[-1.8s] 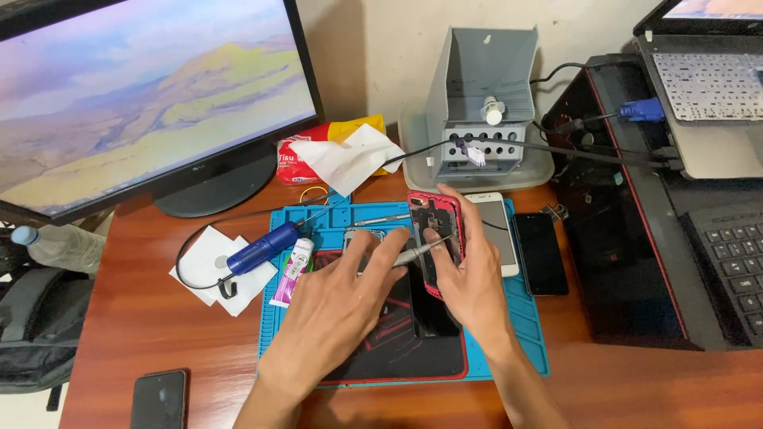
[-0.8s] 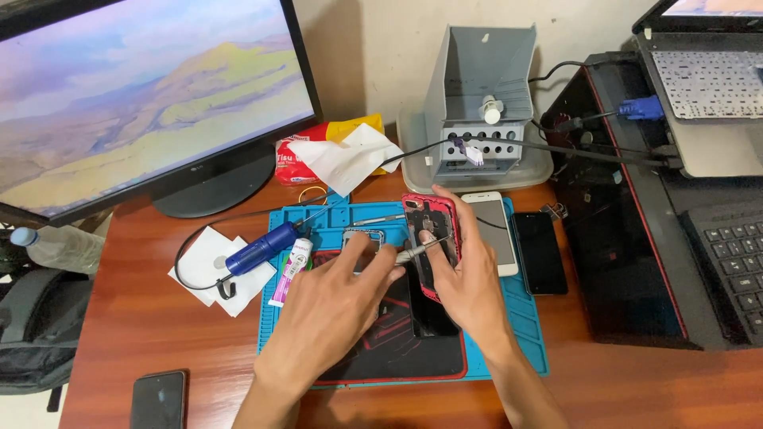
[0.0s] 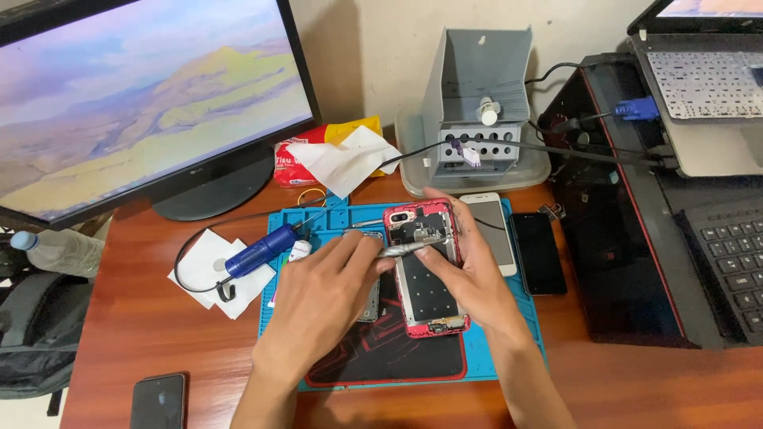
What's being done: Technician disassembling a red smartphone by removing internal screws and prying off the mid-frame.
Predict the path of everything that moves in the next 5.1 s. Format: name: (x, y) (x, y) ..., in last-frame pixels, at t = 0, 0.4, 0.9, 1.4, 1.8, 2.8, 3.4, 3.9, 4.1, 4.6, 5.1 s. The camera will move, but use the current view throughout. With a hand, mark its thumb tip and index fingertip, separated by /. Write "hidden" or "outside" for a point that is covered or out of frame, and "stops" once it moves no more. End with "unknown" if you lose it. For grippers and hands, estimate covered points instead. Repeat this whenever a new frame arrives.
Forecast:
red smartphone frame: (427, 268) (417, 274) (421, 246) (422, 243) (422, 243) (421, 247) (446, 247) (444, 247) (442, 247) (438, 247) (431, 247)
silver precision screwdriver: (395, 251) (397, 243) (386, 241) (388, 238) (388, 239) (379, 233) (385, 239) (385, 246) (384, 245) (386, 244) (379, 232)
left hand: (388, 257)/(369, 260) (376, 246)/(375, 244) (372, 250)/(364, 245) (375, 247)/(366, 244) (376, 248)/(365, 248) (366, 242)/(353, 248) (365, 243)/(360, 239) (361, 249)/(371, 241) (361, 247)/(369, 242) (363, 250)/(369, 244) (365, 243)/(358, 238)
right hand: (417, 245)/(425, 191) (419, 264)/(422, 213) (424, 243)/(417, 210) (422, 242)/(421, 206) (423, 242)/(423, 205) (425, 242)/(438, 198) (444, 227)/(441, 224) (435, 233)/(431, 228) (443, 228)/(434, 204) (433, 235)/(421, 229) (432, 234)/(469, 172)

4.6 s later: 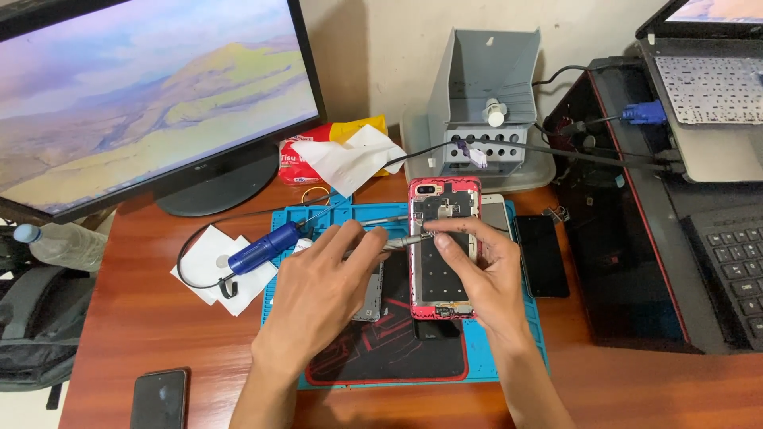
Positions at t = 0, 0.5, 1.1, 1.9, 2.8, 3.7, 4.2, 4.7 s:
red smartphone frame: (444, 248) (436, 248) (425, 249) (422, 246) (420, 246) (422, 249) (440, 264) (446, 264)
silver precision screwdriver: (391, 244) (385, 231) (388, 232) (368, 235) (365, 237) (373, 234) (381, 239) (386, 243)
left hand: (368, 249)/(374, 243) (370, 242)/(363, 237) (378, 242)/(370, 231) (369, 249)/(351, 212) (364, 253)/(357, 202) (367, 244)/(353, 245) (354, 243)/(357, 238) (348, 249)/(365, 238)
right hand: (438, 236)/(426, 230) (438, 235)/(475, 173) (422, 246)/(435, 193) (419, 246)/(421, 194) (417, 245)/(420, 195) (419, 244)/(425, 197) (440, 239)/(445, 210) (443, 236)/(441, 235)

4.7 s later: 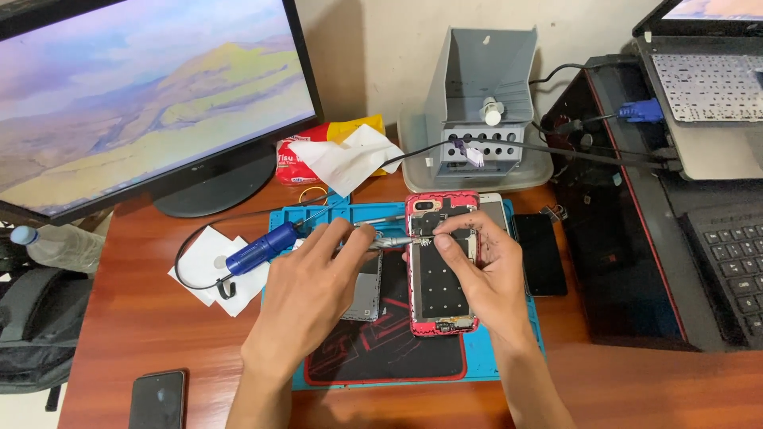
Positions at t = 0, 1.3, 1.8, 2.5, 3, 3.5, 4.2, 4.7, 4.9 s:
red smartphone frame: (444, 263) (445, 232) (454, 206) (465, 192) (465, 191) (464, 193) (433, 201) stops
silver precision screwdriver: (383, 243) (398, 251) (389, 225) (395, 264) (397, 263) (397, 265) (391, 264) stops
left hand: (345, 249)/(362, 238) (413, 264)/(386, 282) (374, 242)/(388, 236) (385, 275)/(389, 254) (387, 274)/(390, 255) (384, 277)/(387, 260) (389, 273)/(375, 266) (382, 276)/(364, 272) (383, 274)/(362, 276)
right hand: (440, 235)/(438, 235) (457, 239)/(488, 180) (461, 228)/(464, 179) (458, 242)/(463, 173) (454, 243)/(467, 173) (453, 243)/(464, 172) (429, 244)/(442, 187) stops

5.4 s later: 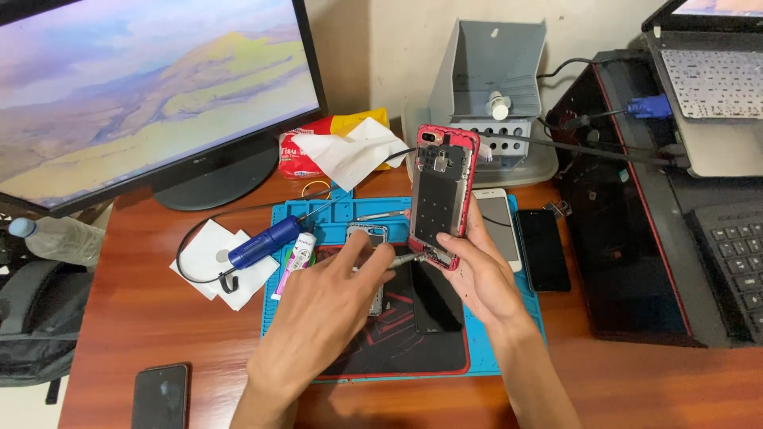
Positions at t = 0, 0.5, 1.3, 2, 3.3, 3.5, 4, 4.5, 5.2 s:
red smartphone frame: (442, 197) (446, 197) (450, 196) (454, 194) (455, 201) (457, 202) (457, 200) (476, 192) (478, 190)
silver precision screwdriver: (397, 261) (394, 262) (398, 263) (397, 262) (412, 254) (416, 256) (414, 260) (401, 260) (402, 260)
left hand: (385, 273)/(379, 262) (399, 276)/(378, 259) (389, 275)/(387, 255) (399, 275)/(387, 252) (403, 262)/(382, 272) (404, 264)/(380, 277) (410, 269)/(383, 277) (398, 270)/(378, 270) (397, 269)/(378, 273)
right hand: (441, 236)/(451, 181) (444, 236)/(453, 180) (447, 237)/(458, 179) (450, 234)/(461, 178) (460, 226)/(464, 178) (458, 227)/(462, 175) (451, 228)/(457, 178) (476, 226)/(478, 168) (473, 230)/(485, 167)

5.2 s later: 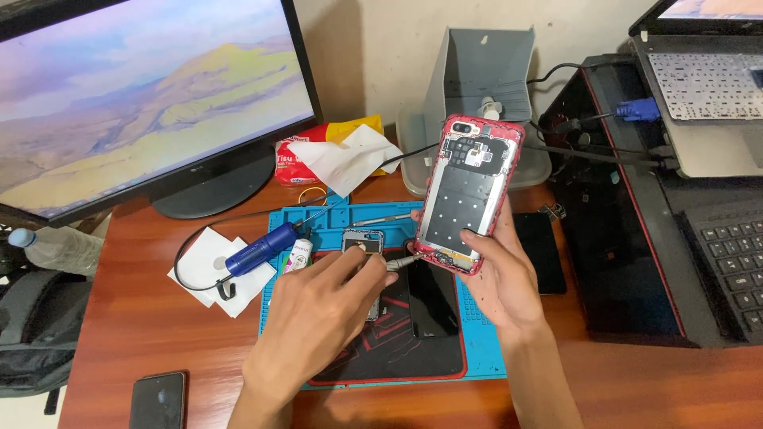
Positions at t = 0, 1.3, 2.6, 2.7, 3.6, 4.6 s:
red smartphone frame: (469, 194) (440, 202) (446, 201) stops
left hand: (389, 273)/(371, 278) (374, 276)/(369, 264) (379, 273)/(372, 250) (377, 275)/(369, 259) (390, 274)/(369, 279) (395, 271)/(373, 275)
right hand: (464, 233)/(475, 172) (438, 239)/(445, 185) (445, 238)/(452, 182) (446, 239)/(451, 184) (448, 233)/(448, 181) (448, 232)/(444, 183)

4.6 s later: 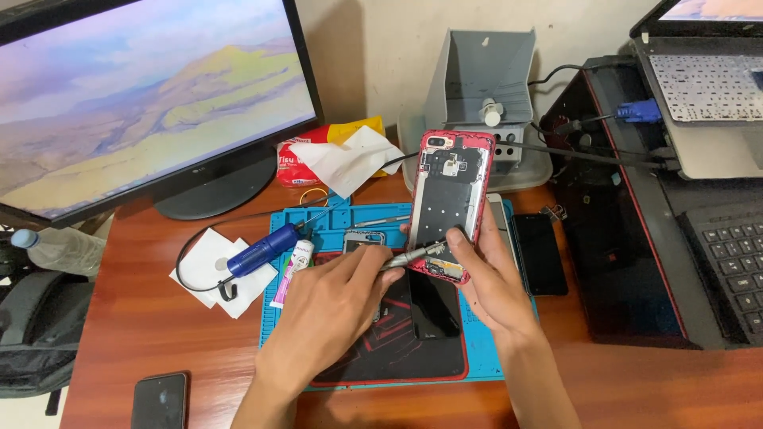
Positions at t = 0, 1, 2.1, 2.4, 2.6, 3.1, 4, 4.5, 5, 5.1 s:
silver precision screwdriver: (403, 259) (407, 258) (396, 267) (384, 268) (383, 268) (377, 267) (384, 269) (391, 256) (402, 259) (395, 256)
left hand: (396, 271)/(374, 276) (398, 272)/(386, 266) (345, 282)/(383, 266) (385, 280)/(372, 258) (384, 280)/(373, 253) (380, 274)/(376, 241) (380, 278)/(360, 277) (375, 263)/(368, 254) (389, 272)/(379, 261) (385, 268)/(376, 256)
right hand: (449, 232)/(445, 184) (461, 228)/(453, 184) (452, 243)/(459, 182) (447, 232)/(447, 184) (445, 235)/(445, 185) (448, 234)/(453, 185) (456, 230)/(454, 182) (455, 238)/(457, 185) (460, 233)/(467, 184) (461, 231)/(465, 183)

